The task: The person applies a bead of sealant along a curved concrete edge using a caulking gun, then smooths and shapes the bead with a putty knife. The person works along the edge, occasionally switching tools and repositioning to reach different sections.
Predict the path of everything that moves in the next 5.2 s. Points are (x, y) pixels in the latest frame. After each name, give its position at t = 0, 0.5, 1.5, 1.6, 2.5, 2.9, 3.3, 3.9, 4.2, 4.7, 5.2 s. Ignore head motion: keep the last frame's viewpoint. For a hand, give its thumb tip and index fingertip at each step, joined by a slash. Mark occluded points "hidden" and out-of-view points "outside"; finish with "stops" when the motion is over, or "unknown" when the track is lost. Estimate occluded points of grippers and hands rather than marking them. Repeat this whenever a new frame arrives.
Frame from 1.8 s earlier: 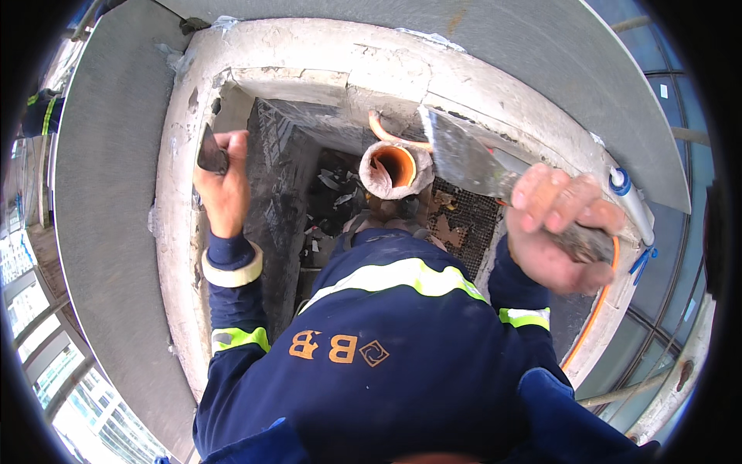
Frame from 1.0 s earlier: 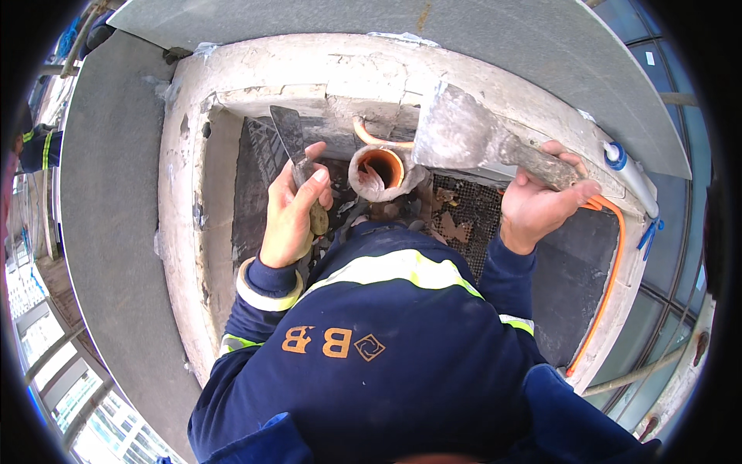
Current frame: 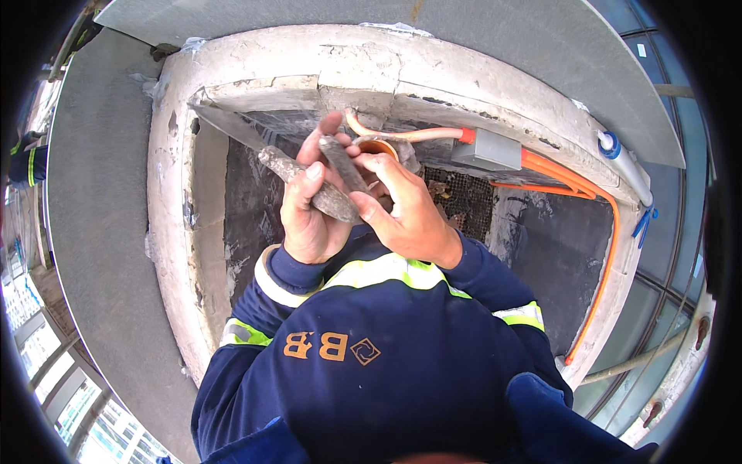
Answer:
wide-bladed putty knife: (271, 158) (141, 203) (130, 212) (130, 209) (130, 169) (221, 145) (147, 146) (126, 148) (132, 137) stops
narrow-bladed putty knife: (348, 171) (437, 154) (460, 125) (450, 134) (558, 57) (372, 71) (325, 58) (212, 20) (199, 26) (197, 46) (205, 21)
left hand: (309, 164)/(334, 116) (184, 174)/(168, 158) (161, 182)/(154, 174) (161, 182)/(158, 174) (165, 157)/(166, 149) (233, 170)/(243, 165) (156, 164)/(174, 153) (138, 159)/(152, 147) (143, 154)/(158, 145) stops
right hand: (359, 199)/(355, 166) (471, 174)/(461, 147) (477, 146)/(463, 119) (482, 157)/(471, 124) (571, 99)/(549, 67) (413, 94)/(400, 68) (354, 75)/(345, 53) (208, 29)/(218, 18) (198, 29)/(207, 20) (196, 46)/(202, 37) (204, 15)/(207, 8)

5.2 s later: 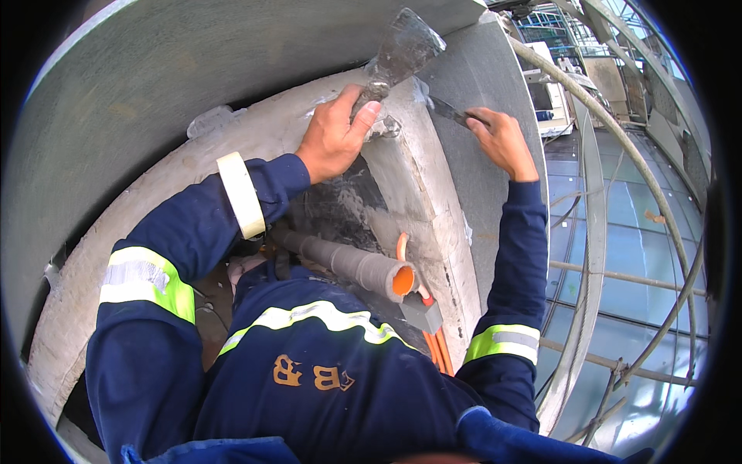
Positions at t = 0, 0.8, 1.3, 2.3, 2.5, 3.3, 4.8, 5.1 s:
wide-bladed putty knife: (384, 79) (366, 76) (364, 79) (362, 80) (365, 89) (454, 308) (446, 306) (446, 306)
narrow-bladed putty knife: (460, 117) (416, 106) (412, 100) (447, 153) (466, 198) (499, 338) (470, 319) (474, 324)
left hand: (376, 105)/(364, 106) (362, 99)/(360, 105) (360, 100)/(359, 107) (357, 107)/(351, 117) (364, 123)/(356, 111) (443, 324)/(439, 317) (440, 317)/(432, 318) (440, 317)/(432, 319)
right hand: (471, 123)/(469, 115) (395, 120)/(419, 106) (392, 107)/(400, 106) (452, 170)/(450, 149) (467, 223)/(471, 195) (492, 353)/(496, 339) (464, 326)/(467, 325) (470, 329)/(471, 330)

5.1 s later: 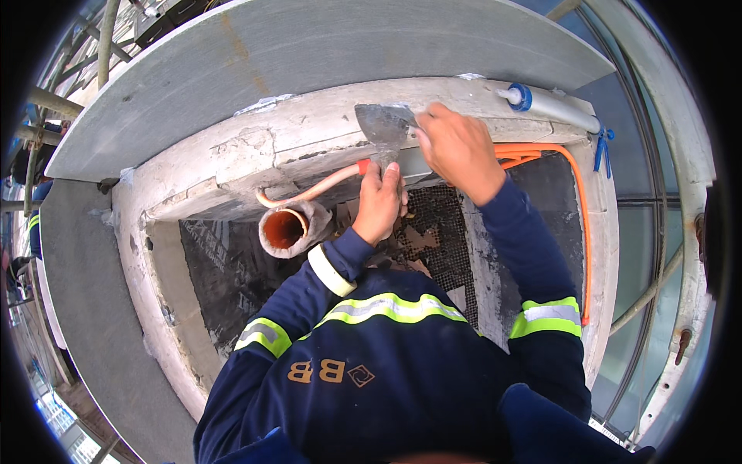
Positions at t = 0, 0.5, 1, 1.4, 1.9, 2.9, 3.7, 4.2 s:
wide-bladed putty knife: (385, 145) (386, 144) (385, 145) (338, 156) (386, 140) (383, 175) (389, 143) (386, 145)
narrow-bladed putty knife: (417, 125) (423, 128) (413, 125) (458, 123) (438, 134) (418, 128) (410, 146) (403, 123)
left hand: (395, 163)/(396, 172) (393, 163)/(393, 172) (395, 165)/(394, 175) (346, 187)/(339, 169) (391, 166)/(376, 158) (389, 196)/(387, 194) (395, 167)/(389, 165) (397, 167)/(391, 166)
right hand: (423, 137)/(428, 133) (429, 144)/(434, 143) (423, 135)/(425, 123) (465, 152)/(473, 129) (449, 156)/(452, 140) (423, 138)/(430, 136) (420, 159)/(422, 149) (404, 133)/(407, 123)

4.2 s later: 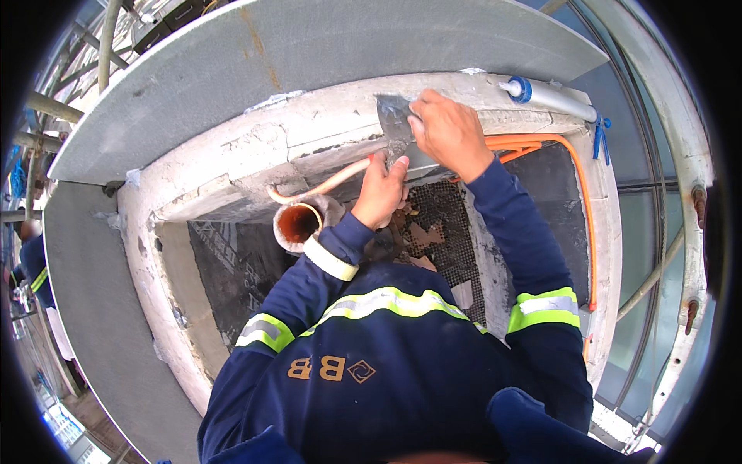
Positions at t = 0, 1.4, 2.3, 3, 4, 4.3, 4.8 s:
wide-bladed putty knife: (395, 139) (425, 170) (421, 165) (415, 149) (363, 145) (363, 164) (252, 208)
narrow-bladed putty knife: (413, 116) (467, 155) (449, 174) (452, 188) (471, 178) (436, 172) (411, 125)
left hand: (407, 160)/(400, 159) (413, 189)/(412, 172) (410, 193)/(411, 160) (406, 180)/(401, 146) (379, 176)/(344, 153) (378, 189)/(350, 164) (282, 221)/(251, 212)
right hand: (414, 126)/(417, 116) (480, 166)/(461, 172) (447, 185)/(465, 154) (454, 195)/(461, 173) (482, 198)/(463, 196) (446, 189)/(427, 194) (420, 151)/(412, 116)

